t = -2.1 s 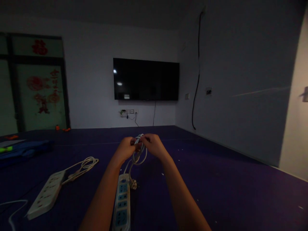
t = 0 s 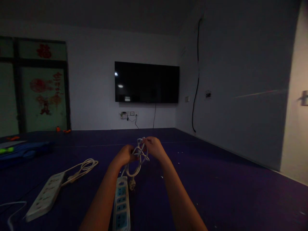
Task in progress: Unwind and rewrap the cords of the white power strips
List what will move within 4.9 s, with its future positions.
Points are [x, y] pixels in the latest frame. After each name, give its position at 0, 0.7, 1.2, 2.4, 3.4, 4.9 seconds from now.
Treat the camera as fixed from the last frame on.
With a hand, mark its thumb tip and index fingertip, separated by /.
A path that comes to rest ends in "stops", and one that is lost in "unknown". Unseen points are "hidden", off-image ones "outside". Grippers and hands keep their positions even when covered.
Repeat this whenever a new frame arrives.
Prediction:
white power strip with blue sockets and its cord: [122, 202] [122, 203] [123, 203] [124, 204] [126, 210] [124, 207]
left hand: [138, 159]/[136, 158] [130, 135]/[126, 140] [123, 130]/[124, 130] [142, 143]/[139, 141] [147, 174]/[145, 170] [138, 135]/[138, 135]
right hand: [143, 139]/[141, 145] [153, 141]/[155, 152] [155, 146]/[155, 156] [153, 137]/[155, 140] [174, 142]/[173, 144] [143, 138]/[142, 145]

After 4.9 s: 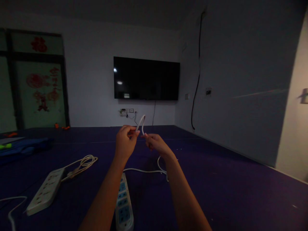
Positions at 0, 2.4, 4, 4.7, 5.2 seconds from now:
white power strip with blue sockets and its cord: [124, 201] [121, 186] [109, 123] [126, 131] [135, 133]
left hand: [138, 131]/[137, 131] [128, 175]/[130, 163] [117, 126]/[112, 108] [132, 134]/[132, 110] [139, 137]/[142, 115]
right hand: [143, 135]/[142, 141] [149, 141]/[149, 147] [145, 158]/[144, 157] [145, 127]/[144, 119] [147, 129]/[148, 123]

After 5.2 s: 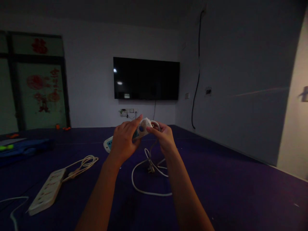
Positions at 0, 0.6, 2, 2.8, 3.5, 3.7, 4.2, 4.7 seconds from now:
white power strip with blue sockets and its cord: [135, 133] [142, 125] [137, 134] [146, 163] [129, 119] [126, 122] [133, 136] [149, 171]
left hand: [139, 137]/[142, 115] [137, 134]/[132, 121] [128, 140]/[131, 129] [131, 173]/[138, 160] [129, 131]/[122, 124] [124, 132]/[118, 124] [126, 147]/[126, 134] [132, 181]/[142, 161]
right hand: [147, 129]/[148, 123] [166, 119]/[163, 115] [140, 145]/[143, 145] [145, 151]/[148, 150] [132, 140]/[129, 141] [137, 142]/[135, 142] [147, 133]/[148, 131] [151, 146]/[153, 142]

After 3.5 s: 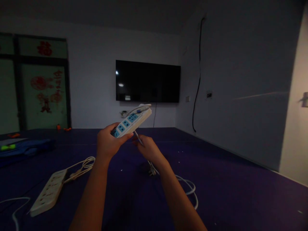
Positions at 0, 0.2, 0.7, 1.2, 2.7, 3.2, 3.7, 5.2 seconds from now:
white power strip with blue sockets and its cord: [132, 121] [129, 124] [135, 138] [152, 174] [137, 149] [147, 163] [147, 138] [145, 148]
left hand: [131, 133]/[125, 126] [127, 134]/[121, 127] [128, 149]/[129, 136] [135, 183]/[145, 164] [127, 157]/[130, 151] [133, 173]/[139, 158] [140, 151]/[139, 137] [138, 159]/[139, 146]
right hand: [134, 143]/[131, 143] [139, 144]/[137, 144] [149, 135]/[151, 134] [154, 149]/[155, 145] [149, 147]/[141, 146] [148, 146]/[147, 143] [148, 139]/[146, 144] [156, 141]/[157, 140]

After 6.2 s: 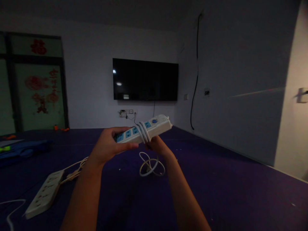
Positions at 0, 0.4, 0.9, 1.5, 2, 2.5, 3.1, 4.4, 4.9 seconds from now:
white power strip with blue sockets and its cord: [143, 132] [134, 121] [111, 121] [139, 142] [151, 170] [146, 131] [128, 119] [148, 166] [152, 147]
left hand: [137, 144]/[134, 131] [134, 131]/[126, 124] [113, 129]/[103, 123] [131, 150]/[136, 138] [136, 178]/[145, 157] [138, 144]/[136, 130] [128, 129]/[118, 122] [136, 169]/[144, 157] [141, 156]/[143, 138]
right hand: [141, 140]/[142, 147] [141, 148]/[138, 144] [153, 147]/[148, 147] [159, 126]/[155, 125] [154, 136]/[155, 136] [145, 134]/[143, 133] [141, 148]/[138, 147] [145, 140]/[146, 140] [148, 139]/[146, 143]

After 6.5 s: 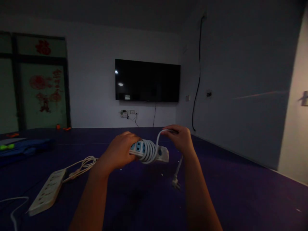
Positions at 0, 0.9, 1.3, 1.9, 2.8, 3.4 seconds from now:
white power strip with blue sockets and its cord: [148, 152] [135, 115] [128, 119] [142, 135] [156, 165] [153, 121]
left hand: [136, 155]/[142, 144] [134, 127]/[125, 119] [128, 129]/[119, 120] [138, 141]/[139, 130] [140, 169]/[149, 148] [146, 132]/[151, 130]
right hand: [161, 131]/[162, 131] [145, 139]/[141, 142] [141, 149]/[133, 142] [142, 137]/[143, 136] [165, 143]/[160, 141] [173, 123]/[166, 112]

